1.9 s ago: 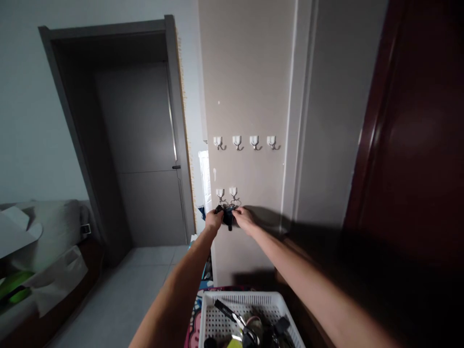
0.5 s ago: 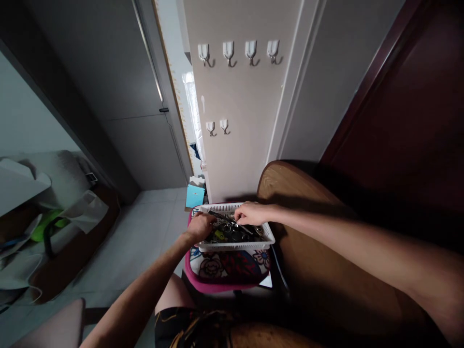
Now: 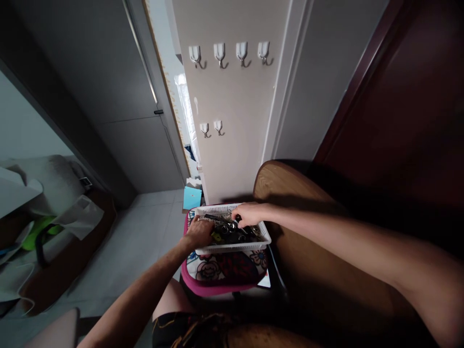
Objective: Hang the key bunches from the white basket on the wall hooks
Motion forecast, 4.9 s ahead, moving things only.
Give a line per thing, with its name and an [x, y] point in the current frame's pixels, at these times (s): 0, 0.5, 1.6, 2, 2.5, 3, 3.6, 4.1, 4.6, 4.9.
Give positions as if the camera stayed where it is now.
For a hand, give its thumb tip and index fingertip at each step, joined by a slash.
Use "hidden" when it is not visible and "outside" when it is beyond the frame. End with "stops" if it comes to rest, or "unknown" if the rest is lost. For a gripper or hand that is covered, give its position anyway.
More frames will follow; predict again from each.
key bunch with metal clasp: hidden [232, 219] [223, 199] [226, 195] [227, 188] [217, 180] [200, 97] [204, 93] [201, 100] [200, 97]
left hand: [211, 237]/[213, 232] [209, 215]/[212, 209] [214, 188]/[210, 186] [216, 198]/[216, 192] [219, 192]/[217, 194] [213, 166]/[215, 166] [207, 203]/[211, 196] [192, 114]/[190, 104] [200, 139]/[199, 130] [212, 207]/[215, 201]
right hand: [240, 228]/[233, 220] [243, 222]/[242, 218] [224, 213]/[221, 210] [227, 195]/[227, 196] [229, 188]/[228, 188] [216, 176]/[214, 183] [197, 83]/[195, 86] [200, 79]/[198, 83] [205, 100]/[205, 106] [223, 190]/[219, 188]

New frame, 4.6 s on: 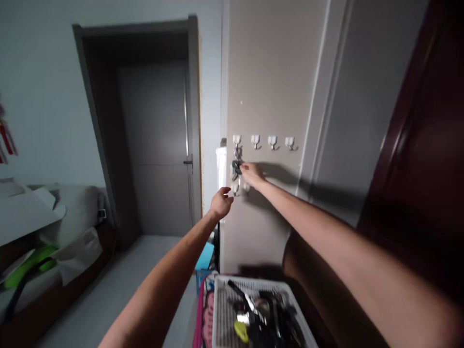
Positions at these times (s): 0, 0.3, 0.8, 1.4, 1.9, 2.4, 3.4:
key bunch with yellow tag: [241, 331] [241, 331] [241, 331] [241, 331] [245, 329] [250, 325] [250, 325]
left hand: [231, 199]/[230, 190] [236, 281]/[238, 271] [237, 316]/[240, 303] [231, 306]/[237, 293] [235, 312]/[241, 302] [249, 295]/[250, 286] [243, 284]/[240, 287]
right hand: [239, 167]/[238, 171] [252, 261]/[246, 257] [262, 335]/[250, 310] [267, 325]/[251, 307] [257, 301]/[255, 302] [251, 282]/[251, 290] [267, 344]/[262, 332]

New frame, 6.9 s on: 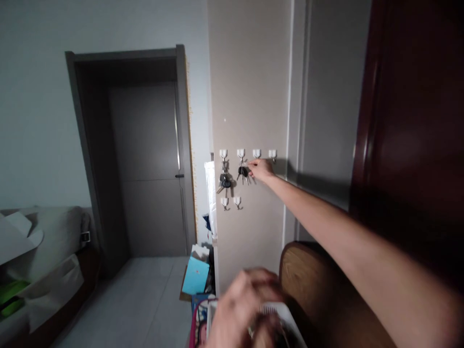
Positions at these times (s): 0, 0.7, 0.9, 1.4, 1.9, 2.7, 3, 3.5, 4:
small ring of black-headed keys: hidden hidden hidden hidden hidden [260, 339] [259, 334] [260, 317] [262, 249]
left hand: [254, 297]/[262, 287] outside/[235, 326] [226, 347]/[233, 326] [228, 347]/[233, 331] [232, 345]/[235, 336] [251, 320]/[252, 324] [256, 317]/[255, 320] [255, 313]/[252, 310] [255, 290]/[252, 281]
right hand: [247, 167]/[245, 167] [279, 346]/[271, 340] outside/[275, 345] outside/[276, 344] [281, 347]/[274, 341] [268, 338]/[259, 326] [264, 323]/[260, 323] [260, 304]/[259, 307] [264, 233]/[265, 236]

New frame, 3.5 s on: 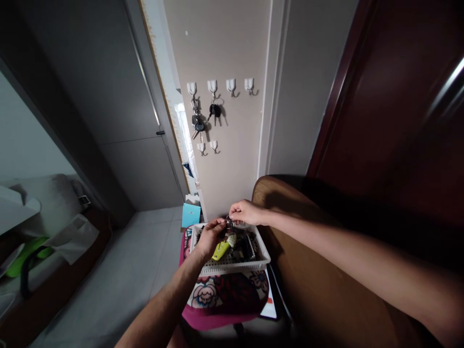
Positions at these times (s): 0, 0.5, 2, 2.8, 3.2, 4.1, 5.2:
small ring of black-headed keys: [228, 224] [231, 179] [234, 114] stops
left hand: [226, 223]/[225, 222] [226, 209]/[225, 205] [211, 198]/[211, 194] [228, 247]/[231, 240] [230, 253]/[232, 240] [206, 233]/[208, 227] [205, 235]/[209, 219]
right hand: [231, 218]/[230, 220] [235, 168]/[237, 170] [238, 104]/[235, 105] [249, 240]/[242, 238] [245, 259]/[241, 251] [233, 239]/[234, 239] [235, 241]/[233, 242]

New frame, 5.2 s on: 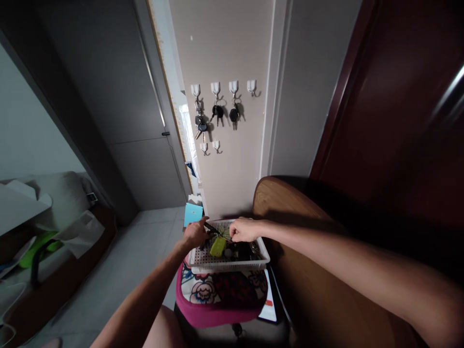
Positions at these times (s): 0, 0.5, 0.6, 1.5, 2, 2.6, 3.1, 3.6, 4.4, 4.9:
thick bunch of dark keys: hidden [223, 218] [223, 213] [220, 201] [224, 200] [227, 197] [246, 160] [254, 104] [251, 107] [251, 107]
left hand: [206, 234]/[210, 218] [224, 215]/[225, 200] [223, 207]/[222, 195] [221, 200]/[218, 196] [224, 198]/[221, 195] [224, 195]/[225, 193] [215, 189]/[216, 186] [219, 181]/[219, 179] [225, 224]/[229, 223] [225, 246]/[232, 242]
right hand: [234, 240]/[233, 241] [229, 217]/[220, 213] [228, 210]/[221, 210] [231, 199]/[225, 195] [228, 200]/[227, 201] [232, 196]/[234, 200] [249, 151]/[247, 155] [257, 97]/[255, 99] [242, 173]/[238, 177] [253, 246]/[246, 242]

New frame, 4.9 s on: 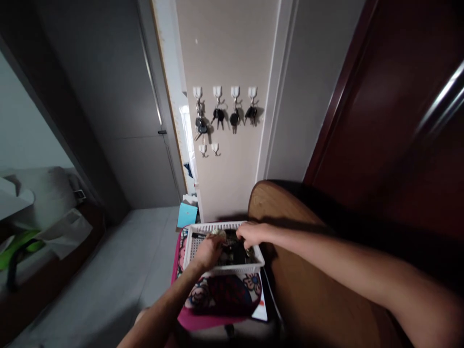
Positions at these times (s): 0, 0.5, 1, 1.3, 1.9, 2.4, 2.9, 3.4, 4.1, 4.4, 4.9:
key bunch with wide black fob: hidden hidden hidden hidden [229, 233] [221, 217] [222, 219] [205, 177] [210, 169] [212, 167] [214, 171]
left hand: [220, 250]/[228, 245] [217, 241]/[221, 241] [222, 248]/[225, 249] [223, 250]/[226, 250] [235, 238]/[233, 237] [225, 222]/[224, 221] [226, 204]/[225, 208] [206, 164]/[206, 167] [209, 157]/[209, 158] [214, 156]/[215, 156] [212, 160]/[215, 158]
right hand: [248, 249]/[241, 246] [243, 245]/[241, 244] [243, 251]/[237, 246] [246, 262]/[235, 248] [238, 230]/[236, 227] [230, 206]/[229, 207] [229, 201]/[229, 203] [233, 202]/[230, 201] [234, 203]/[231, 206] [234, 205]/[231, 208] [236, 207]/[234, 209]

